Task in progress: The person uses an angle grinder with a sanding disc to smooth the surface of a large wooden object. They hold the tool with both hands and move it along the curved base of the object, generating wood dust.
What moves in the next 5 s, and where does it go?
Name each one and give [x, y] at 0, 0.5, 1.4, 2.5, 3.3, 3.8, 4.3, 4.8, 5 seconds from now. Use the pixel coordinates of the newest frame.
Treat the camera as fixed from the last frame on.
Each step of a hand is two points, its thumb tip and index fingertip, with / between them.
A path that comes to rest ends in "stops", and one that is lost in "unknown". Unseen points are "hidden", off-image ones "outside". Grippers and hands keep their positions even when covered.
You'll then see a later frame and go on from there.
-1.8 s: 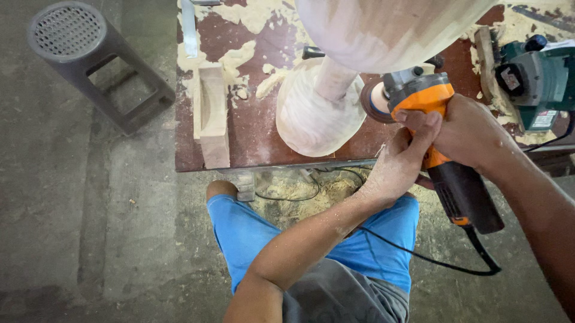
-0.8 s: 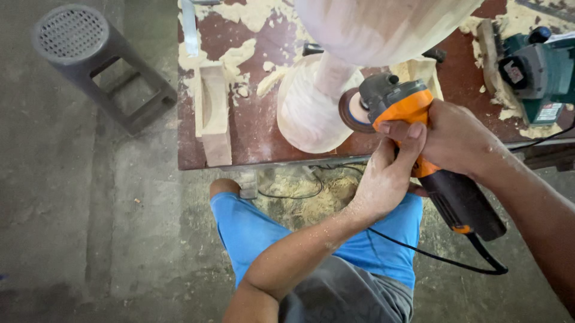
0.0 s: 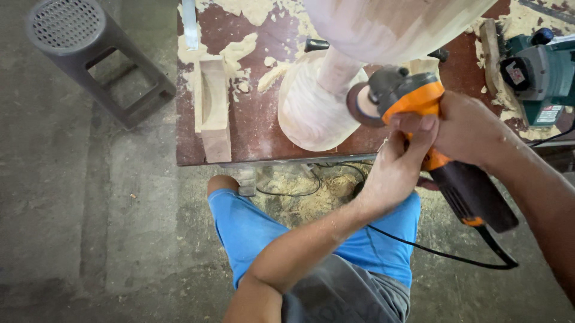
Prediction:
orange and black angle grinder: [431, 148] [427, 152] [368, 144] [411, 165] [424, 166] [412, 170] [418, 164] [438, 147] [425, 167]
left hand: [431, 123]/[426, 134] [444, 145]/[431, 123] [360, 135]/[366, 135] [414, 177]/[407, 161] [444, 164]/[421, 159] [421, 184]/[417, 164] [437, 168]/[409, 156] [453, 159]/[455, 133] [439, 188]/[428, 163]
right hand: [394, 123]/[412, 125] [392, 128]/[405, 127] [329, 134]/[336, 126] [390, 154]/[399, 144] [402, 146]/[408, 138] [389, 167]/[387, 152] [388, 156]/[397, 141] [410, 138]/[402, 129] [397, 166]/[400, 154]

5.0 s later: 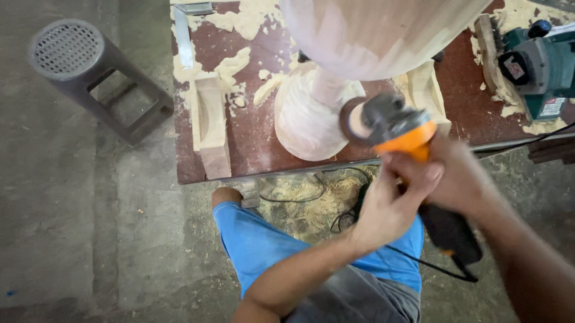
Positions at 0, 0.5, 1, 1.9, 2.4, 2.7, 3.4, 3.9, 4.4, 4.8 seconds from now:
orange and black angle grinder: [417, 161] [421, 158] [336, 186] [374, 178] [362, 143] [414, 153] [320, 187] [339, 188] [355, 192] [299, 182]
left hand: [432, 183]/[419, 157] [437, 177]/[432, 152] [346, 197]/[341, 174] [368, 200]/[368, 184] unknown
right hand: [388, 163]/[391, 149] [392, 159]/[392, 140] [320, 196]/[347, 176] [366, 187]/[376, 167] [369, 169]/[372, 155] [411, 177]/[425, 169] [326, 200]/[341, 180] [343, 202]/[357, 177] [353, 205]/[368, 188] [304, 194]/[324, 177]

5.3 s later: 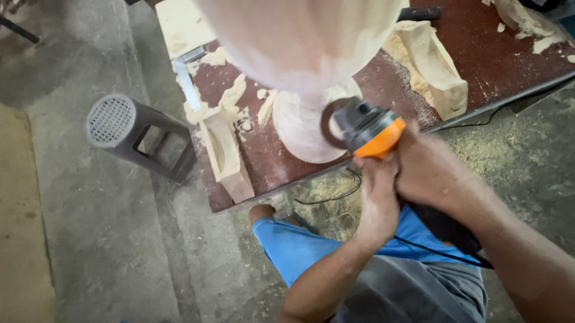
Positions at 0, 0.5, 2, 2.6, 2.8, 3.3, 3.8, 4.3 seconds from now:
orange and black angle grinder: [385, 149] [349, 180] [407, 163] [341, 169] [369, 165] [406, 157] [350, 182] [385, 183]
left hand: [390, 159]/[395, 147] [351, 188]/[352, 173] [408, 182]/[415, 172] [340, 182]/[340, 156] [370, 173]/[381, 167] [416, 170]/[418, 162] [355, 196]/[351, 170] [389, 196]/[395, 176]
right hand: [377, 160]/[391, 139] [361, 198]/[368, 184] [388, 173]/[426, 157] [353, 184]/[366, 157] [361, 176]/[390, 153] [390, 164]/[421, 148] [359, 196]/[371, 169] [374, 192]/[401, 171]

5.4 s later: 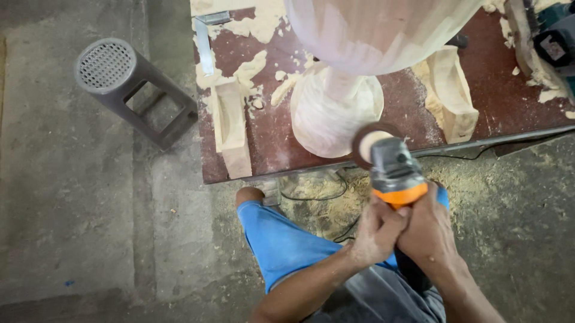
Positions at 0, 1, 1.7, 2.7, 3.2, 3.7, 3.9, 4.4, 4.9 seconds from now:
orange and black angle grinder: [401, 197] [376, 169] [417, 158] [415, 179] [341, 187] [417, 178] [358, 207] [363, 208] [407, 190]
left hand: [404, 210]/[406, 218] [375, 177]/[386, 173] [423, 175]/[414, 157] [418, 193]/[417, 174] [347, 199]/[346, 180] [419, 191]/[420, 184] [365, 214]/[362, 194] [366, 220]/[372, 198] [410, 202]/[406, 181]
right hand: [382, 203]/[415, 184] [367, 180]/[400, 162] [399, 160]/[426, 151] [394, 182]/[427, 175] [356, 200]/[365, 181] [399, 181]/[432, 172] [363, 219]/[376, 193] [363, 217]/[379, 190] [383, 190]/[412, 177]

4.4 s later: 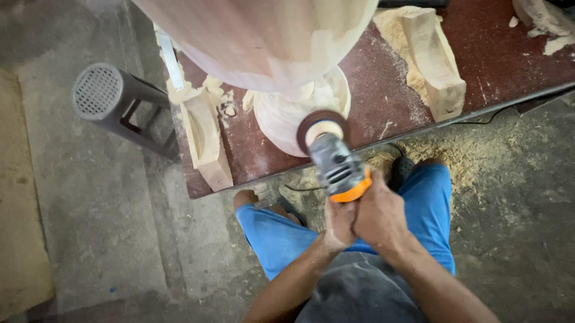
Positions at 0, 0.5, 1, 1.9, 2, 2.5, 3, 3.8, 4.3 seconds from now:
orange and black angle grinder: [351, 190] [394, 166] [325, 196] [419, 169] [419, 171] [427, 183] [379, 180] [360, 187] [364, 186]
large goblet-shaped wooden piece: [274, 61] [274, 61] [274, 61] [276, 26] [276, 27] [271, 42] [279, 52] stops
left hand: [353, 203]/[359, 179] [396, 179]/[392, 156] [332, 204]/[333, 182] [310, 37]/[284, 21] [302, 44]/[273, 26] [308, 78]/[304, 62] [300, 181]/[296, 167] [362, 202]/[366, 180] [370, 201]/[371, 176]
right hand: [353, 199]/[368, 169] [369, 169]/[400, 151] [325, 201]/[334, 175] [400, 171]/[404, 157] [400, 173]/[405, 156] [407, 184]/[412, 170] [352, 178]/[382, 162] [342, 193]/[375, 167] [353, 191]/[371, 169]

